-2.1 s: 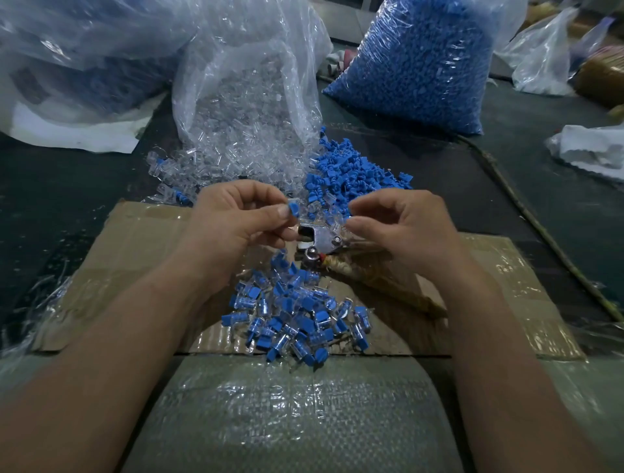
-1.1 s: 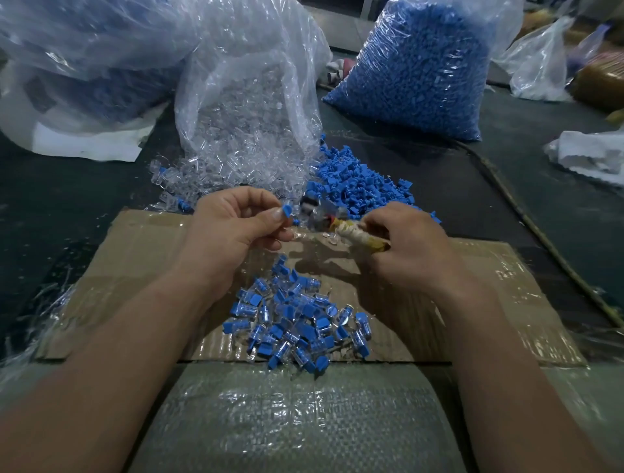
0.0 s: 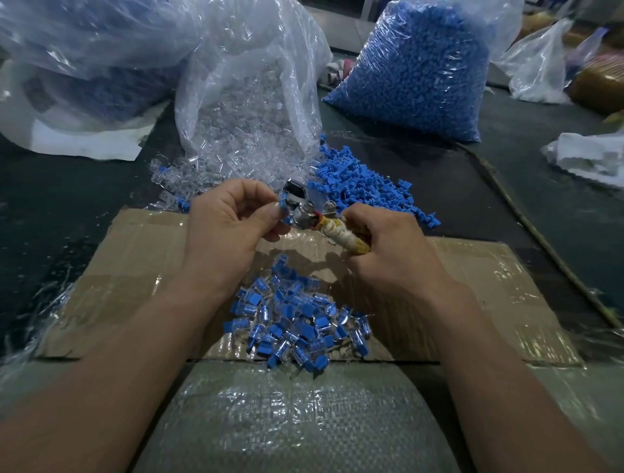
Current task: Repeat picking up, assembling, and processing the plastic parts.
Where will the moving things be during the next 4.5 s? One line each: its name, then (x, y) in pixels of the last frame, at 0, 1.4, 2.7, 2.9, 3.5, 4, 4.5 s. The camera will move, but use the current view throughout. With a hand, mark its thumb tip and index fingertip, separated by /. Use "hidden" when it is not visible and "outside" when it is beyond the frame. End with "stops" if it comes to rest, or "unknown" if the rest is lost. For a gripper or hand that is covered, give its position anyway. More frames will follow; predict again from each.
metal pliers with red and yellow-wrapped handles: (331, 224) (335, 257) (342, 262) stops
assembled blue and clear plastic part: (283, 204) (297, 223) hidden hidden hidden hidden hidden
left hand: (278, 207)/(280, 201) (296, 226)/(297, 218) (274, 216)/(280, 209) (273, 210)/(278, 208) (278, 210)/(278, 205) (280, 213)/(281, 206) (282, 214)/(283, 208)
right hand: (340, 251)/(335, 235) (335, 293)/(336, 230) (395, 200)/(390, 202) (374, 204)/(372, 200) (352, 225)/(354, 219) (352, 220)/(353, 214) (358, 221)/(358, 218)

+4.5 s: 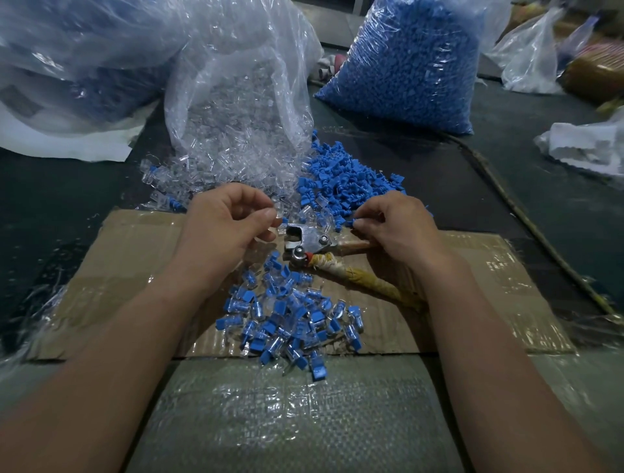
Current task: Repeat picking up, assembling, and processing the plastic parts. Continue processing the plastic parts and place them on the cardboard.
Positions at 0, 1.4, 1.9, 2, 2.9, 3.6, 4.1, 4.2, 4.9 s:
metal pliers with red and yellow-wrapped handles: (335, 257) (335, 257) (335, 257) (335, 257) (335, 257) (335, 257) (333, 258) (334, 257) (339, 225)
small clear plastic housing: (277, 209) (291, 215) (293, 215) (293, 218) (292, 227) (286, 221) (282, 216) (282, 215) (273, 208)
small blue plastic insert: (354, 218) (297, 216) (298, 214) (296, 218) (302, 224) (290, 220) (285, 215) (285, 214) (277, 206)
left hand: (273, 211)/(273, 205) (294, 221)/(289, 215) (299, 226)/(294, 216) (304, 228)/(294, 220) (291, 229)/(294, 220) (288, 223)/(284, 220) (283, 218)/(279, 216) (282, 218)/(278, 215) (274, 213)/(271, 206)
right hand: (351, 216)/(351, 213) (295, 215)/(301, 210) (288, 223)/(294, 205) (286, 227)/(291, 207) (294, 234)/(297, 196) (323, 221)/(324, 207) (343, 294)/(337, 234) (340, 292)/(340, 238) (355, 241)/(353, 228)

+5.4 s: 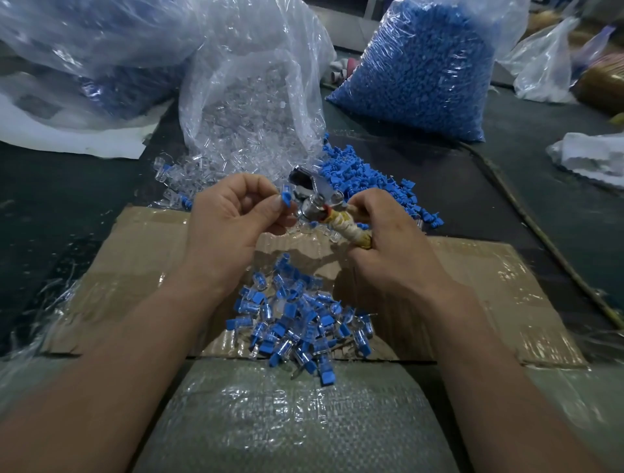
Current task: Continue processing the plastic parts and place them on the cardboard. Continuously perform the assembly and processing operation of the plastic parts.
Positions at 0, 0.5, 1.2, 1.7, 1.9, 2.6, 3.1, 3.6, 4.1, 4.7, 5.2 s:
metal pliers with red and yellow-wrapped handles: (337, 216) (335, 221) (335, 223) (336, 225) (334, 225) (343, 258) (342, 261) (329, 261) stops
small clear plastic housing: (283, 199) (284, 200) (285, 201) (286, 202) (284, 201) (318, 271) hidden hidden hidden hidden hidden
small blue plastic insert: (287, 198) (287, 199) (287, 200) (288, 201) (285, 200) (320, 278) hidden hidden hidden hidden hidden
small clear plastic housing: hidden hidden hidden hidden hidden hidden hidden hidden (267, 208) (286, 208) (301, 219)
small blue plastic insert: hidden hidden hidden hidden hidden hidden hidden hidden hidden (358, 227) (346, 203)
left hand: (282, 202)/(283, 197) (282, 202)/(285, 197) (281, 202)/(285, 199) (282, 204)/(286, 201) (282, 202)/(284, 199) (313, 276)/(320, 260) (265, 207)/(270, 197) (263, 213)/(265, 204) (258, 213)/(280, 191) (286, 211)/(289, 195) (310, 237)/(306, 209)
right hand: (344, 245)/(345, 216) (335, 249)/(340, 222) (333, 248)/(338, 225) (338, 250)/(337, 234) (338, 250)/(338, 235) (337, 291)/(341, 249) (335, 296)/(338, 237) (363, 218)/(370, 222) (379, 208)/(376, 211) (352, 222)/(352, 220) (346, 200)/(342, 192)

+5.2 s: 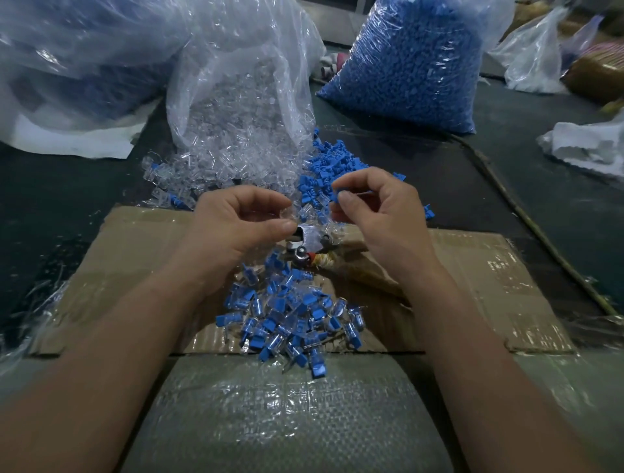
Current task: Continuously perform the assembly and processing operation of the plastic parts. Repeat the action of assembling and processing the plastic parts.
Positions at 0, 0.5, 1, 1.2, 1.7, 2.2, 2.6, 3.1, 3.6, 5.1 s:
small clear plastic housing: (290, 214) (290, 214) (298, 215) (298, 215) (299, 216) (298, 215) (298, 217) (296, 221) (294, 225) (282, 212)
small blue plastic insert: (334, 196) (298, 212) (305, 214) (306, 215) (305, 214) (304, 215) (305, 217) (301, 221) (299, 226) (285, 211)
left hand: (298, 231)/(294, 204) (300, 236)/(302, 207) (296, 225)/(309, 216) (298, 228)/(306, 214) (301, 232)/(302, 214) (294, 229)/(295, 215) (291, 232)/(300, 219) (295, 229)/(299, 220) (297, 233)/(298, 227) (283, 217)/(281, 214)
right hand: (335, 194)/(330, 186) (295, 216)/(297, 209) (298, 221)/(299, 203) (298, 226)/(294, 191) (306, 213)/(299, 201) (299, 224)/(295, 191) (295, 229)/(297, 199) (295, 231)/(296, 194) (294, 234)/(293, 207) (345, 294)/(342, 239)

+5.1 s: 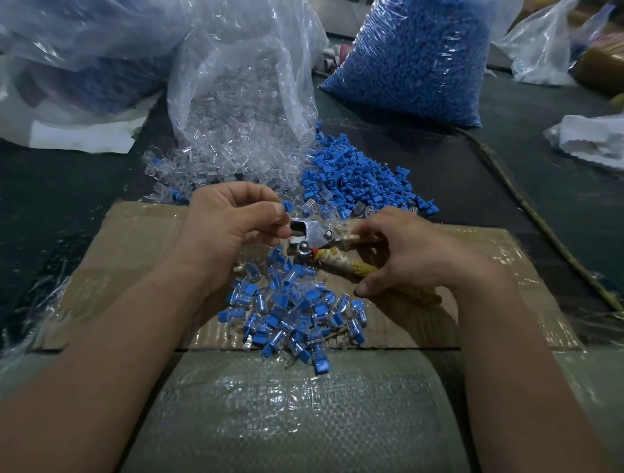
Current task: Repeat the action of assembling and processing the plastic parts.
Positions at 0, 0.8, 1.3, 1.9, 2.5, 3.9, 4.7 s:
metal pliers with red and yellow-wrapped handles: (338, 252) (347, 198) (327, 209) (326, 211) (327, 218) (332, 249) (338, 251)
small clear plastic housing: (284, 207) (276, 193) (276, 190) (273, 192) (256, 179) hidden hidden
small blue plastic insert: (288, 206) (279, 191) (278, 188) (275, 191) (259, 176) hidden hidden
small clear plastic housing: hidden hidden hidden hidden hidden (259, 206) (266, 192)
left hand: (285, 212)/(283, 208) (275, 198)/(272, 192) (277, 196)/(273, 189) (275, 197)/(274, 191) (257, 184)/(256, 179) (260, 201)/(260, 188) (258, 195)/(263, 186)
right hand: (347, 290)/(344, 234) (354, 231)/(355, 209) (332, 239)/(335, 221) (335, 241)/(332, 225) (336, 245)/(328, 216) (328, 276)/(334, 227) (392, 197)/(388, 175)

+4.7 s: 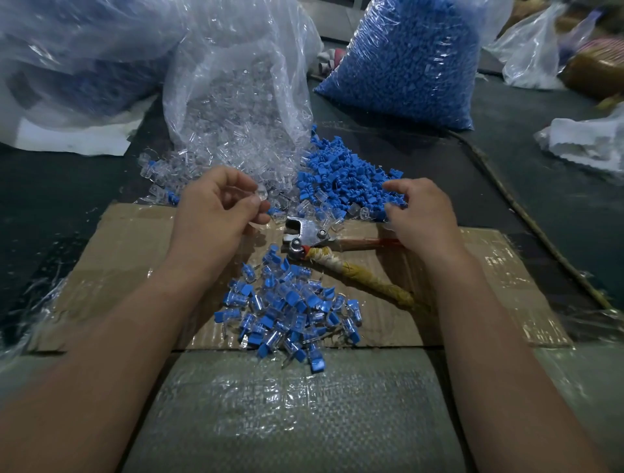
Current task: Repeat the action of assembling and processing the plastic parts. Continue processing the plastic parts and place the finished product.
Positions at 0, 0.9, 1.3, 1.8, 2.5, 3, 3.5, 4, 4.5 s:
small clear plastic housing: (261, 193) (266, 197) (271, 197) (275, 200) (280, 203) (288, 210) (291, 208) (292, 211) (286, 205)
small blue plastic insert: hidden hidden hidden (369, 209) (359, 184) (291, 205) (296, 208) (299, 213) (290, 209)
left hand: (254, 196)/(259, 188) (261, 198)/(260, 193) (265, 200)/(264, 196) (269, 202)/(269, 199) (273, 202)/(273, 200) (287, 210)/(284, 204) (294, 216)/(291, 208) (292, 218)/(291, 209) (289, 213)/(286, 206)
right hand: (386, 198)/(382, 177) (371, 213)/(359, 201) (369, 208)/(363, 192) (368, 203)/(363, 203) (359, 182)/(350, 188) (295, 205)/(296, 210) (288, 212)/(301, 217) (289, 216)/(289, 199) (294, 211)/(289, 202)

